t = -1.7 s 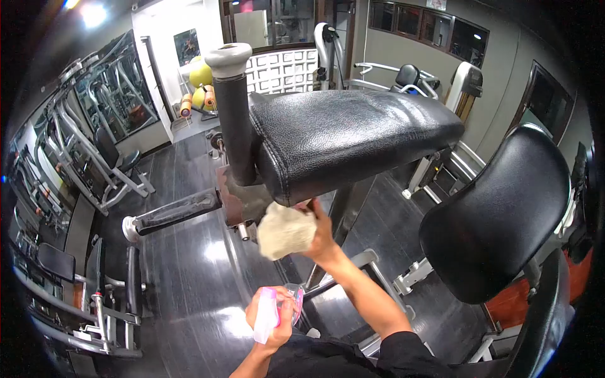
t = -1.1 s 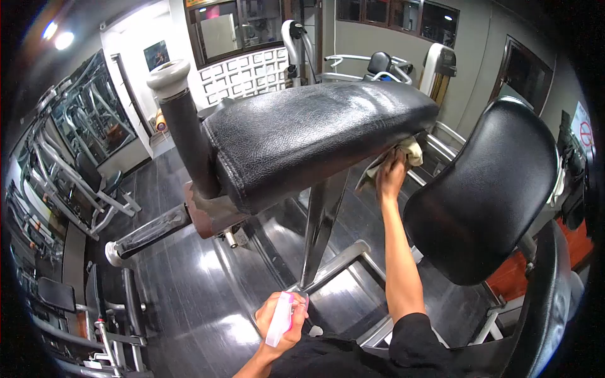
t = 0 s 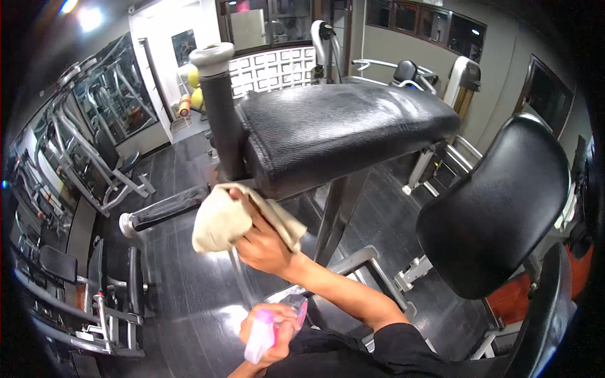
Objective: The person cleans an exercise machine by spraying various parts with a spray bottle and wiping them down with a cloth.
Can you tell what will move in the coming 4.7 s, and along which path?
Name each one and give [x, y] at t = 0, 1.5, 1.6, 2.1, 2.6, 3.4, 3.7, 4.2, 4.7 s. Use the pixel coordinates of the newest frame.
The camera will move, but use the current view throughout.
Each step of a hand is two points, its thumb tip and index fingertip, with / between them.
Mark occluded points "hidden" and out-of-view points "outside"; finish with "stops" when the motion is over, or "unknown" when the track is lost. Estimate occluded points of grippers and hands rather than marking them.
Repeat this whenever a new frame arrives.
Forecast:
beige cleaning cloth: [232, 219] [368, 185] [363, 184] [363, 187] [345, 224] [353, 207] [353, 206] [351, 214] [340, 236]
pink and white spray bottle: [267, 333] [275, 318] [278, 324] [291, 321] [295, 321] [296, 323] [299, 323] [295, 326] [294, 325]
left hand: [291, 321]/[281, 317] [295, 312]/[290, 307] [298, 316]/[293, 311] [310, 317]/[307, 308] [314, 316]/[312, 309] [315, 318]/[312, 312] [318, 319]/[316, 313] [316, 323]/[313, 317] [313, 321]/[309, 314]
right hand: [238, 243]/[232, 231] [344, 194]/[341, 188] [344, 193]/[341, 184] [336, 197]/[337, 188] [321, 229]/[329, 232] [331, 212]/[334, 213] [330, 213]/[333, 211] [326, 219]/[335, 218] [318, 238]/[328, 239]

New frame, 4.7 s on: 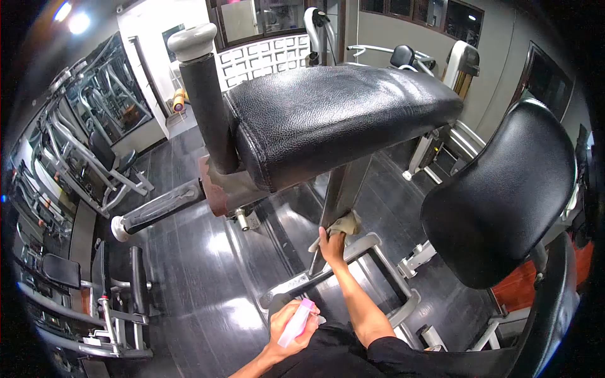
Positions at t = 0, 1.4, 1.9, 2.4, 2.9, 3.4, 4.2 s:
beige cleaning cloth: [342, 226] [325, 241] [355, 211] [315, 260] [360, 189] [363, 186] [369, 197]
pink and white spray bottle: [298, 322] [268, 300] [264, 305] [265, 303] [272, 300] [280, 292] [289, 292]
left hand: [317, 317]/[313, 310] [286, 295]/[283, 290] [281, 300]/[277, 294] [281, 298]/[277, 294] [287, 295]/[285, 290] [295, 288]/[292, 283] [304, 287]/[302, 282]
right hand: [320, 228]/[330, 229] [329, 231]/[332, 232] [346, 212]/[338, 212] [337, 243]/[327, 241] [325, 209]/[328, 196] [321, 204]/[324, 189] [360, 204]/[361, 197]

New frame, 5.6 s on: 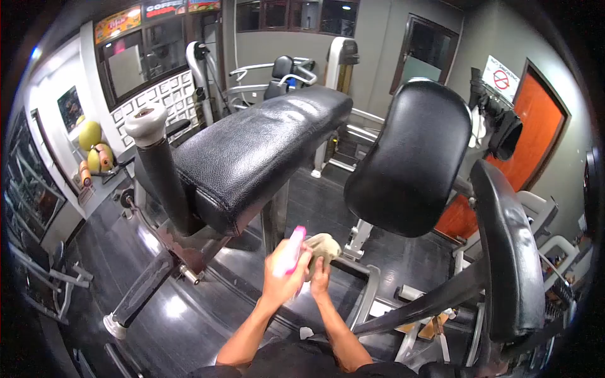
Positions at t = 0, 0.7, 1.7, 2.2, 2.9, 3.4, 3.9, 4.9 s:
beige cleaning cloth: [322, 249] [361, 252] [351, 138] [347, 136] [362, 135] [349, 140] [337, 163] [450, 214]
pink and white spray bottle: [291, 252] [325, 194] [310, 208] [309, 207] [306, 208] [308, 203] [307, 206] [380, 168]
left hand: [306, 253]/[305, 247] [337, 195]/[334, 193] [325, 208]/[323, 203] [321, 206]/[320, 200] [319, 208]/[317, 204] [321, 203]/[319, 200] [322, 206]/[320, 199] [394, 173]/[392, 165]
right hand: [319, 258]/[313, 252] [363, 259]/[363, 249] [336, 156]/[341, 138] [348, 142]/[351, 132] [358, 149]/[363, 143] [352, 154]/[353, 146] [347, 161]/[342, 156] [462, 215]/[471, 213]

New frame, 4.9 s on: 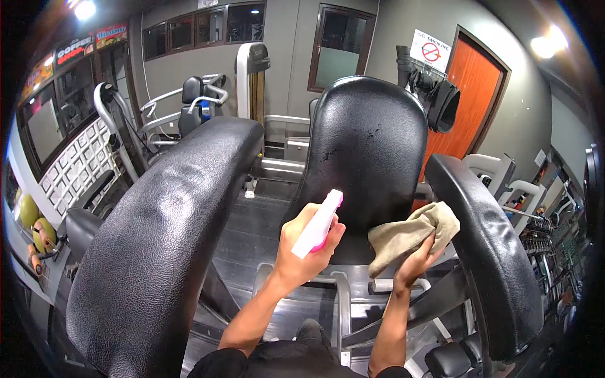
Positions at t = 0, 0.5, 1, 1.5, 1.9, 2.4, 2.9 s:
beige cleaning cloth: [414, 233] [331, 185] [351, 140] [347, 102] [388, 120] [400, 189] [400, 105]
pink and white spray bottle: [318, 226] [291, 252] [290, 261] [279, 263] [276, 267] [311, 268] [307, 273]
left hand: [339, 227]/[333, 218] [314, 249]/[309, 239] [312, 260]/[308, 252] [302, 261]/[298, 250] [301, 263]/[296, 255] [334, 266]/[330, 255] [331, 269]/[325, 260]
right hand: [430, 234]/[438, 224] [315, 211]/[315, 187] [337, 151]/[329, 130] [333, 98]/[327, 82] [399, 86]/[404, 90] [427, 158]/[424, 159] [384, 83]/[384, 73]

